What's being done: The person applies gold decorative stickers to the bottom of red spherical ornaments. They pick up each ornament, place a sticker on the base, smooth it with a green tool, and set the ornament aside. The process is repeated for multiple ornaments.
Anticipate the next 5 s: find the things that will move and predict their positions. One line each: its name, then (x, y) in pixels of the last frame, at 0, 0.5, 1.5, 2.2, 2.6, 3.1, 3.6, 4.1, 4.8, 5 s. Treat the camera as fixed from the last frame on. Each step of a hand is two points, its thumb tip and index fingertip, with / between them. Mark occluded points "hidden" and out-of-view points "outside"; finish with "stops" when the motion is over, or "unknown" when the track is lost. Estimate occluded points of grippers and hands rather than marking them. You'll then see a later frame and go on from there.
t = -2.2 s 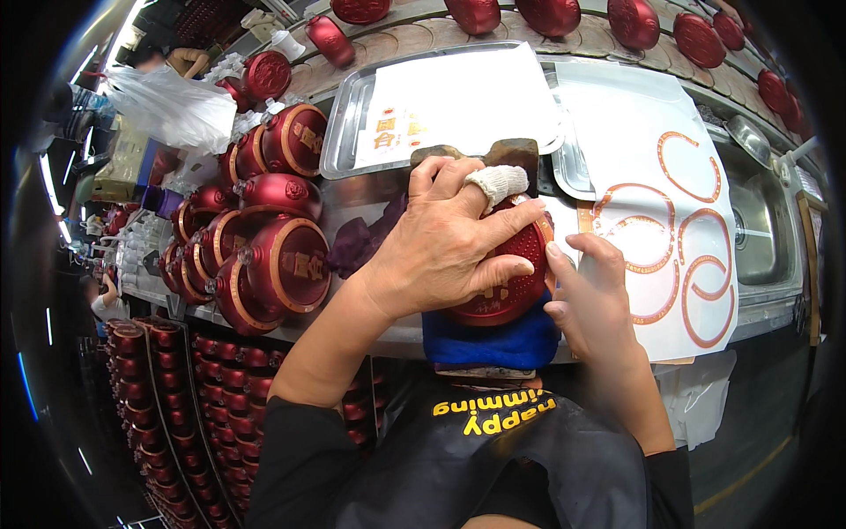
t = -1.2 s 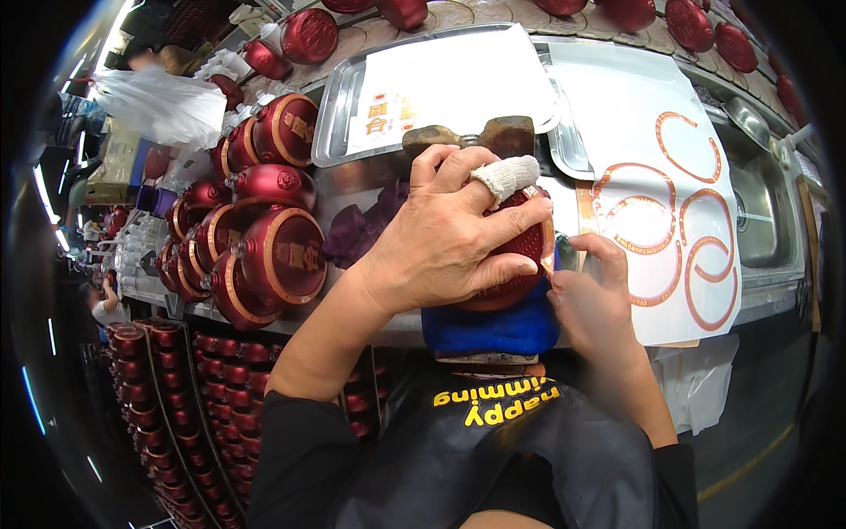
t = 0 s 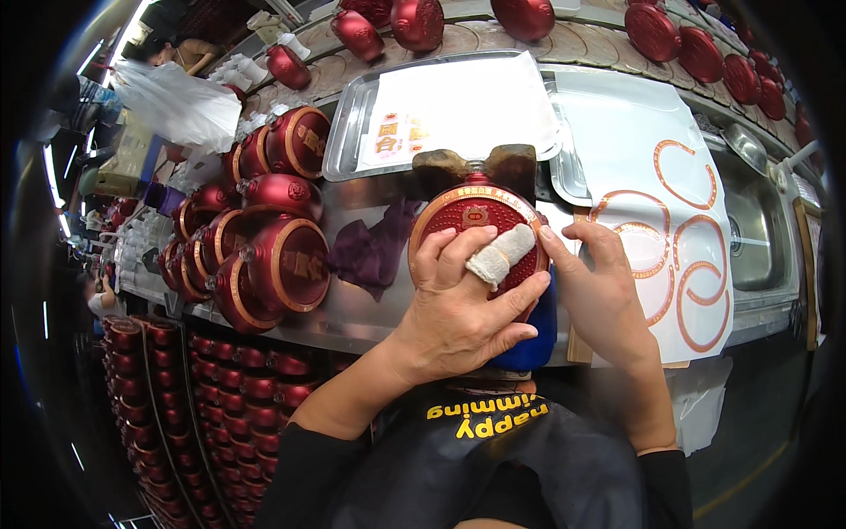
round red bottle: (477, 251) (477, 251) (478, 251) (480, 252) (482, 252) (485, 250) (495, 244) stops
green scraper: hidden hidden (560, 256) (563, 263) (562, 277) hidden hidden hidden hidden hidden
left hand: (532, 330)/(539, 279) (518, 330)/(513, 275) (520, 318)/(508, 327) (454, 321)/(455, 320) (443, 310)/(421, 304) (450, 318)/(443, 308) (458, 300)/(441, 298) (489, 310)/(415, 248) (499, 311)/(413, 241) (493, 309)/(413, 241)
right hand: (572, 277)/(546, 232) (544, 238)/(541, 203) (532, 274)/(542, 206) (529, 280)/(548, 206) (518, 298)/(555, 209) (519, 296)/(562, 213) (534, 291)/(572, 220) stops

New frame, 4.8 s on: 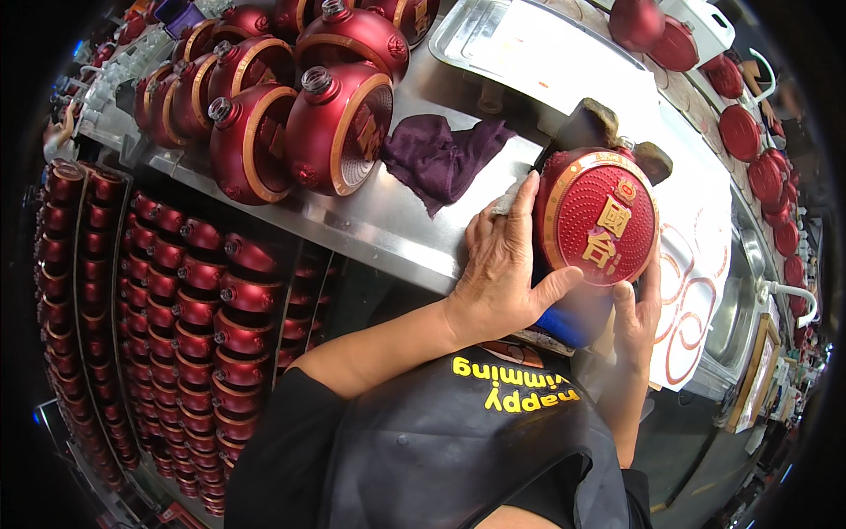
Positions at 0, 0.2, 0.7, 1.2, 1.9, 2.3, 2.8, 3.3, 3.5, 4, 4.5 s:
left hand: (577, 282)/(529, 173) (573, 278)/(527, 173) (574, 274)/(526, 172) (569, 272)/(524, 171) (568, 279)/(525, 171) (565, 284)/(520, 170) (570, 292)/(519, 170) (571, 292)/(520, 169) (570, 287)/(521, 167) (571, 270)/(522, 170) (566, 268)/(525, 171)
right hand: (618, 281)/(648, 228) (617, 282)/(647, 229) (618, 281)/(646, 229) (619, 280)/(648, 228) (617, 286)/(646, 230) (591, 287)/(639, 231) (592, 290)/(640, 230) (583, 285)/(639, 231) (587, 284)/(640, 230) stops

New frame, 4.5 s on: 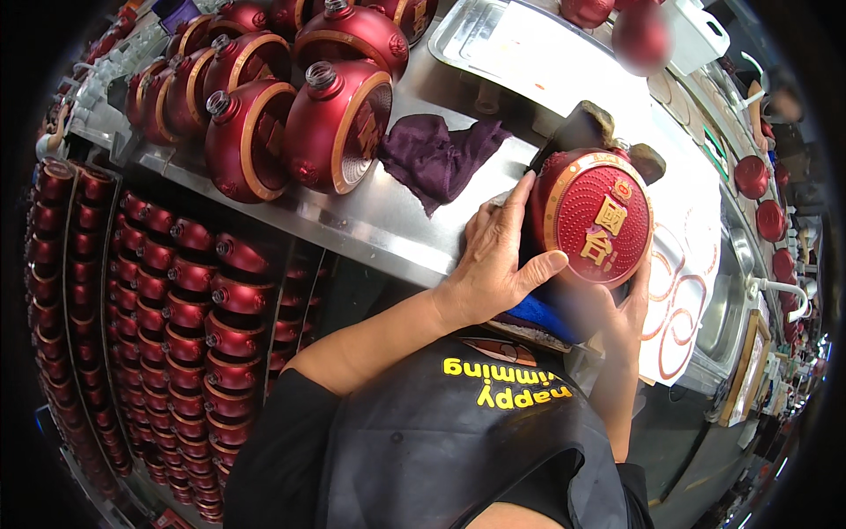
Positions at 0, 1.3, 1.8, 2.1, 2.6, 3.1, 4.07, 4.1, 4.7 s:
green scraper: hidden hidden (661, 286) (626, 266) (593, 291) (633, 273) (582, 290) (578, 285) (631, 154)
gold ring sticker: (604, 159) (628, 190) (608, 166) (625, 167) (621, 165) (617, 161) (613, 156) (613, 155) (599, 160)
left hand: (563, 266)/(522, 171) (613, 234)/(629, 165) (596, 324)/(622, 287) (553, 315)/(574, 265) (553, 271)/(517, 164) (549, 266)/(512, 163) (536, 251)/(514, 168) (534, 250)/(516, 169) (540, 263)/(526, 183)
right hand: (589, 282)/(634, 230) (566, 296)/(629, 230) (643, 282)/(667, 255) (624, 259)/(631, 246) (582, 304)/(598, 294) (629, 266)/(640, 259) (591, 305)/(597, 296) (586, 298)/(593, 288) (631, 136)/(639, 136)

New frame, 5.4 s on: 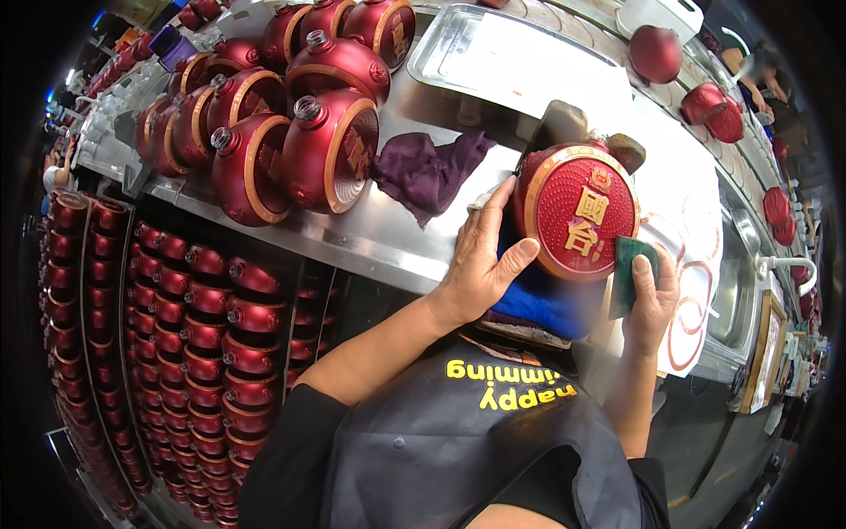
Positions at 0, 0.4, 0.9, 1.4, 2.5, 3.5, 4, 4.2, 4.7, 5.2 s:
green scraper: (632, 274) (627, 272) (623, 277) (622, 267) (628, 274) (617, 266) (616, 266) (614, 266) (617, 263) (619, 261)
purple cloth: (428, 171) (453, 157) (573, 151) (531, 168) (603, 184) (569, 173) (547, 169) (550, 160) (578, 192) (570, 205)
left hand: (536, 246)/(508, 182) (467, 183)/(454, 141) (560, 134)/(565, 131) (531, 200)/(539, 162) (599, 197)/(612, 181) (562, 216)/(583, 191) (542, 209)/(570, 186) (541, 201)/(574, 177) (560, 232)/(595, 216) (558, 249)/(582, 225)
right hand: (638, 258)/(637, 243) (630, 264)/(627, 254) (623, 268)/(625, 255) (625, 260)/(623, 248) (629, 269)/(629, 258) (618, 258)/(618, 248) (617, 258)/(616, 248) (615, 259)/(613, 249) (618, 257)/(616, 247) (621, 256)/(619, 244)

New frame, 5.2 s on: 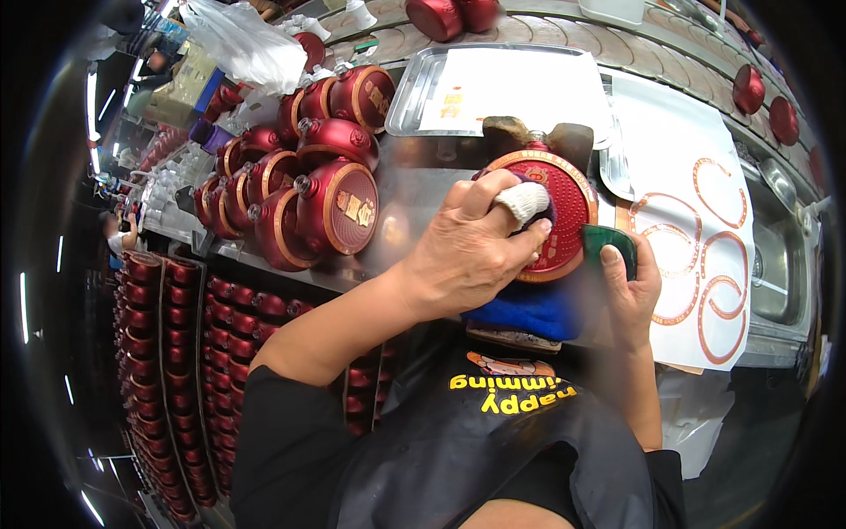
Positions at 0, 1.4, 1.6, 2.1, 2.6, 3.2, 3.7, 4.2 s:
round red bottle: (535, 214) (535, 214) (535, 214) (535, 214) (535, 214) (537, 219) (400, 224) (419, 195)
round red bottle: hidden (470, 18) (470, 18) (470, 18) (470, 18) (470, 18) (470, 18) (556, 16)
green scraper: (608, 253) (612, 254) (610, 255) (610, 261) (613, 268) (652, 271) (626, 186) hidden
purple cloth: (534, 209) (517, 241) (493, 232) (500, 214) (509, 193) (392, 164) stops
gold ring sticker: (538, 156) (538, 156) (538, 156) (538, 156) (538, 156) (524, 164) (418, 228) (439, 201)
left hand: (521, 253)/(540, 224) (504, 288)/(526, 261) (493, 273)/(506, 243) (505, 255)/(513, 213) (508, 209)/(511, 179) (524, 208)/(503, 165) (421, 248)/(358, 215) (433, 219)/(378, 187)
right hand: (605, 247)/(608, 235) (607, 249)/(610, 237) (606, 249)/(609, 237) (604, 255)/(608, 245) (607, 261)/(611, 251) (664, 264)/(662, 244) (629, 173)/(614, 137) (586, 39)/(572, 20)

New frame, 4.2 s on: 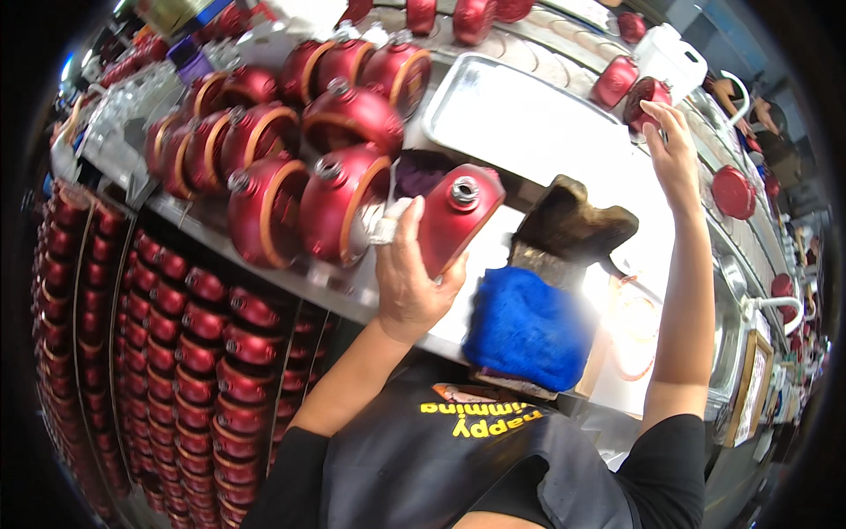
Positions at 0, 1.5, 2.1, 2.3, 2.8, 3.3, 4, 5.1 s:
round red bottle: (456, 222) (454, 201) stops
round red bottle: (646, 104) (632, 310) (584, 282) (584, 272) (581, 255) (584, 260) (590, 273) (590, 290)
gold ring sticker: (476, 235) (488, 198) stops
gold character sticker: (533, 141) (533, 141) (533, 141) (533, 141) (590, 158) (633, 173) (671, 201) (637, 322)
left hand: (456, 249)/(415, 199) (591, 381)/(643, 307) (552, 268)/(535, 209) (559, 293)/(533, 215) (553, 307)/(532, 230) (550, 301)/(531, 227) (549, 284)/(531, 221) (552, 312)/(535, 214)
right hand: (647, 126)/(643, 105) (634, 269)/(646, 259) (632, 194)/(620, 176) (567, 157)/(542, 148) (613, 190)/(592, 180) (631, 166)/(635, 164) (672, 201)/(677, 198) (587, 265)/(603, 260)

